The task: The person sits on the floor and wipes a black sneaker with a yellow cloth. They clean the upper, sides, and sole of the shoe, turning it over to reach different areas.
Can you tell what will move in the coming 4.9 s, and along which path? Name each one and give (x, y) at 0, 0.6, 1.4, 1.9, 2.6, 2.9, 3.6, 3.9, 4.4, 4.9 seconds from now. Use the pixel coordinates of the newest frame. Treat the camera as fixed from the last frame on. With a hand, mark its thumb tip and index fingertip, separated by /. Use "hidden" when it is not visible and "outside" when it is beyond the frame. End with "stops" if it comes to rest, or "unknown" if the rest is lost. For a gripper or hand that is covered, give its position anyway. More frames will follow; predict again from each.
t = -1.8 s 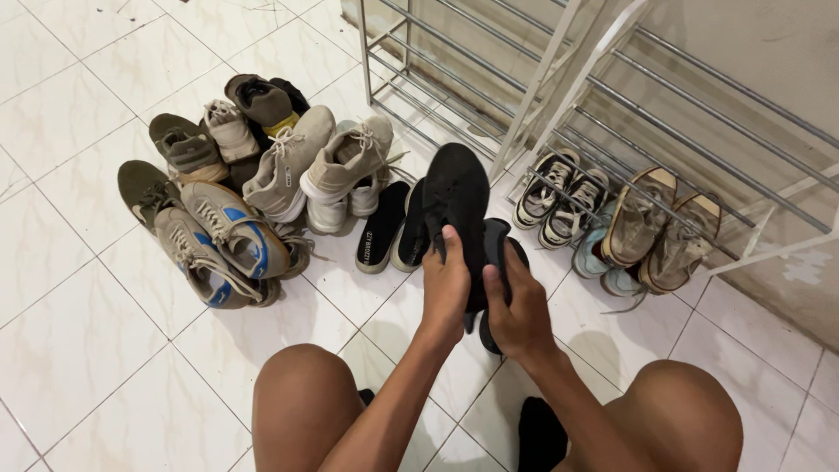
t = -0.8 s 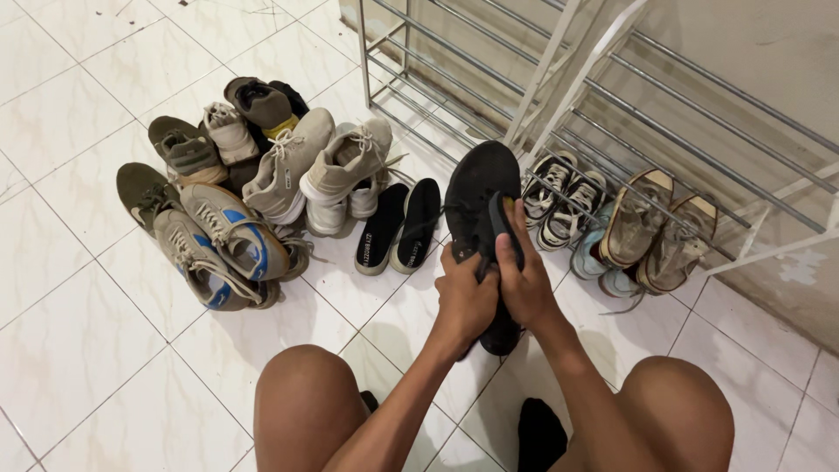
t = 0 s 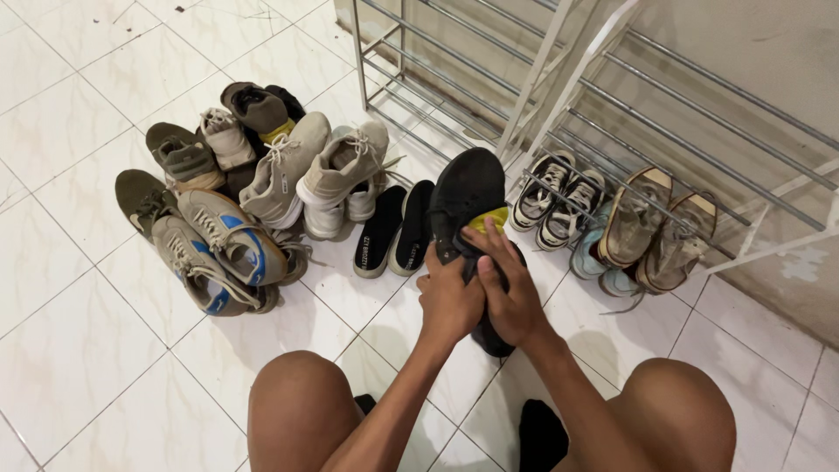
black sneaker: (461, 220) (469, 223) (467, 220) (462, 220) (475, 227) (486, 224) (499, 214) (486, 209) (470, 232) (482, 237)
yellow and gray cloth: (484, 229) (491, 231) (493, 231) (488, 232) (510, 254) (536, 267) (537, 252) (518, 258) (488, 306) (528, 223)
left hand: (487, 267)/(474, 250) (486, 272)/(478, 255) (476, 262)/(475, 245) (469, 262)/(467, 246) (476, 270)/(475, 253) (479, 272)/(480, 246) (466, 243)/(476, 257) (447, 231)/(449, 259) (444, 234)/(427, 265) (451, 239)/(434, 270)
right hand: (481, 259)/(467, 233) (485, 267)/(478, 231) (490, 276)/(487, 239) (484, 269)/(480, 240) (512, 250)/(499, 276) (564, 248)/(542, 273) (505, 246)/(510, 235) (489, 260)/(509, 243) (534, 246)/(511, 266) (499, 265)/(511, 225)

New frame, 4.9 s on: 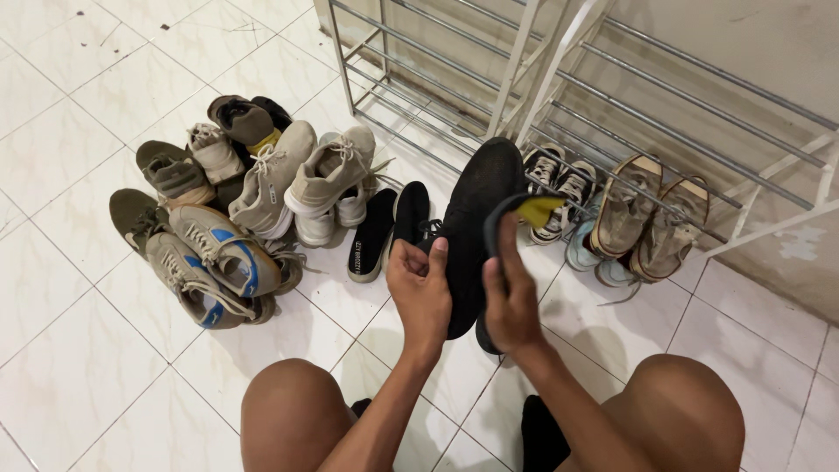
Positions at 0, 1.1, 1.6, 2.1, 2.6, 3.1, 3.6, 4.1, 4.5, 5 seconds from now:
black sneaker: (471, 233) (471, 240) (464, 229) (461, 235) (476, 244) (479, 250) (491, 264) (489, 273) (487, 278) (482, 270)
yellow and gray cloth: (516, 218) (515, 220) (491, 244) (493, 252) (510, 229) (513, 239) (543, 228) (544, 243) (539, 249) (533, 240)
left hand: (440, 237)/(425, 269) (454, 244)/(438, 274) (437, 241)/(424, 269) (433, 239)/(421, 265) (452, 243)/(436, 270) (452, 242)/(436, 269) (469, 254)/(449, 276) (450, 237)/(441, 277) (484, 257)/(448, 243) (444, 235)/(443, 231)
right hand: (489, 260)/(500, 220) (483, 256)/(500, 208) (461, 295)/(471, 246) (468, 308)/(476, 260) (493, 262)/(513, 217) (494, 276)/(519, 231) (529, 231)/(541, 204) (523, 254)/(523, 231) (522, 261)/(523, 235) (517, 259)/(519, 229)

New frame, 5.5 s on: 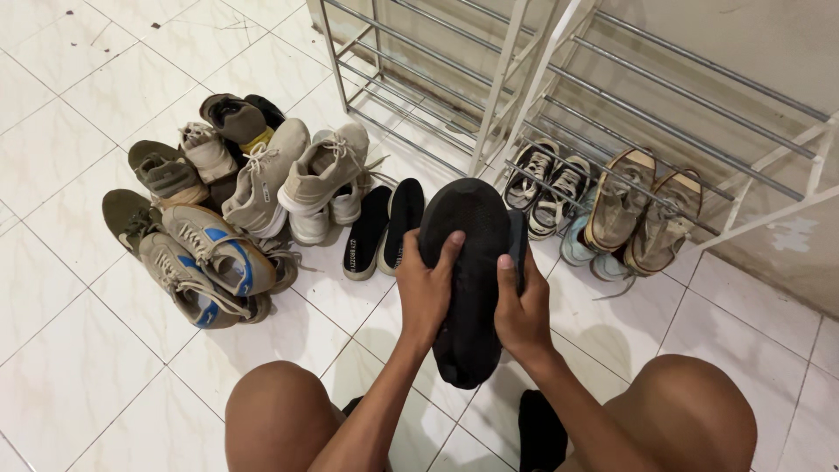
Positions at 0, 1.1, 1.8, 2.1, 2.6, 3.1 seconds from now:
black sneaker: (469, 281) (453, 298) (461, 304) (476, 311) (474, 309) (475, 303)
yellow and gray cloth: (518, 243) (493, 247) (498, 247) (520, 226) (524, 224) (531, 237)
left hand: (456, 232)/(440, 231) (430, 228)/(418, 221) (436, 232)/(424, 233) (450, 236)/(439, 238) (452, 237)/(448, 242) (467, 246)/(449, 247)
right hand: (505, 255)/(503, 230) (472, 289)/(464, 252) (485, 286)/(475, 252) (501, 260)/(510, 215) (524, 247)/(530, 211) (524, 248)/(533, 210)

